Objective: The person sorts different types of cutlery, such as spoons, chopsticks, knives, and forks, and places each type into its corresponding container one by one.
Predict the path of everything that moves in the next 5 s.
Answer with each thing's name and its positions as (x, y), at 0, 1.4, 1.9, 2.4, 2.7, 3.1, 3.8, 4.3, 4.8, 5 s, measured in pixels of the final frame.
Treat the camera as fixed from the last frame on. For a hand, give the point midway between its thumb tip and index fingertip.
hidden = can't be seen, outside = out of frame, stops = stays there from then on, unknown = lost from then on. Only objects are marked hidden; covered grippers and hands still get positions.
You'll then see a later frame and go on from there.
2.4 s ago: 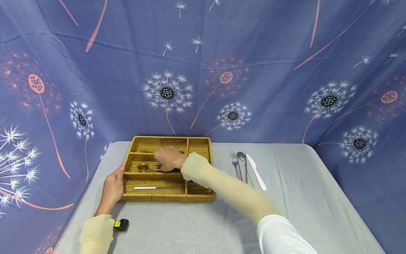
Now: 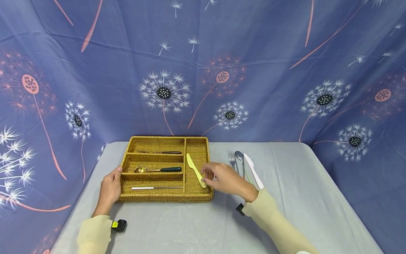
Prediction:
pink knife: (253, 171) (253, 171) (253, 170) (254, 170) (255, 170) (256, 172) (260, 178) (263, 183) (261, 181) (259, 180)
right hand: (205, 179) (258, 170) (261, 178) (261, 178) (263, 179) (264, 181) (267, 188) (270, 192) (269, 191) (267, 189)

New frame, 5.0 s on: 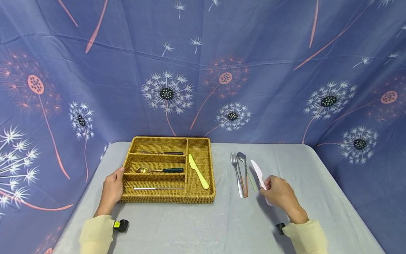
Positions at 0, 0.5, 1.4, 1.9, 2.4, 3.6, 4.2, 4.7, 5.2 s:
pink knife: (261, 181) (250, 173) (212, 164) (203, 163) (201, 164) (193, 173) stops
right hand: (269, 191) (258, 182) (219, 173) (209, 172) (206, 173) (204, 174) (212, 171) (247, 181) (254, 176)

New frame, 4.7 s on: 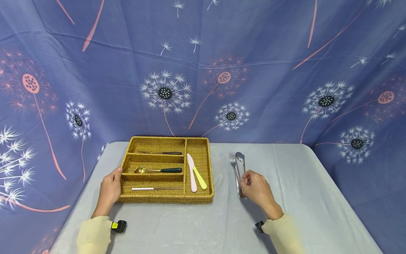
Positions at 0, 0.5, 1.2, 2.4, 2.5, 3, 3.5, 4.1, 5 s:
metal chopstick with brown handle: (244, 168) (244, 168) (244, 174) (251, 179) (252, 179) (254, 180) (251, 178) (236, 172) (203, 169)
right hand: (246, 181) (253, 176) (250, 180) (258, 187) (259, 187) (261, 187) (258, 183) (243, 175) (211, 174)

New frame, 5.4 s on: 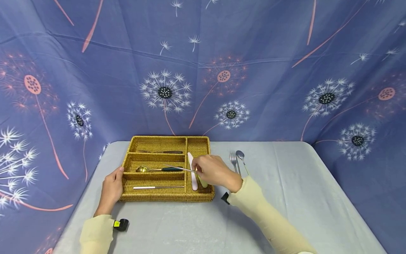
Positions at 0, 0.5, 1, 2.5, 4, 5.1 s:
metal chopstick with brown handle: (192, 171) (172, 176) (161, 182) (160, 186) stops
right hand: (199, 172) (184, 177) (171, 182) (177, 181) (248, 179) (254, 176)

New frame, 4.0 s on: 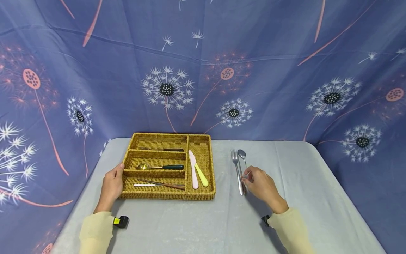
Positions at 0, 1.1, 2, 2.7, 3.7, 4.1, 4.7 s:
right hand: (249, 179) (256, 176) (257, 178) (256, 180) (259, 179) (261, 179) (260, 173)

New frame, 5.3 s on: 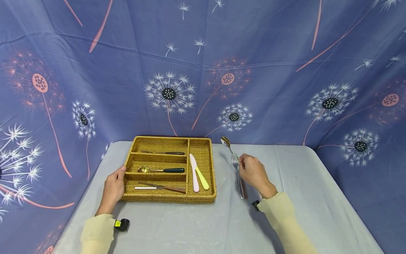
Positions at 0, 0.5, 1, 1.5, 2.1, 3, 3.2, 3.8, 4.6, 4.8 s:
silver spoon with light green handle: (235, 157) (216, 156) (187, 162) (168, 162) (161, 162) (160, 168) stops
right hand: (245, 164) (224, 161) (199, 166) (184, 164) (172, 164) (173, 166) (174, 165) (214, 176) (243, 183) (249, 180)

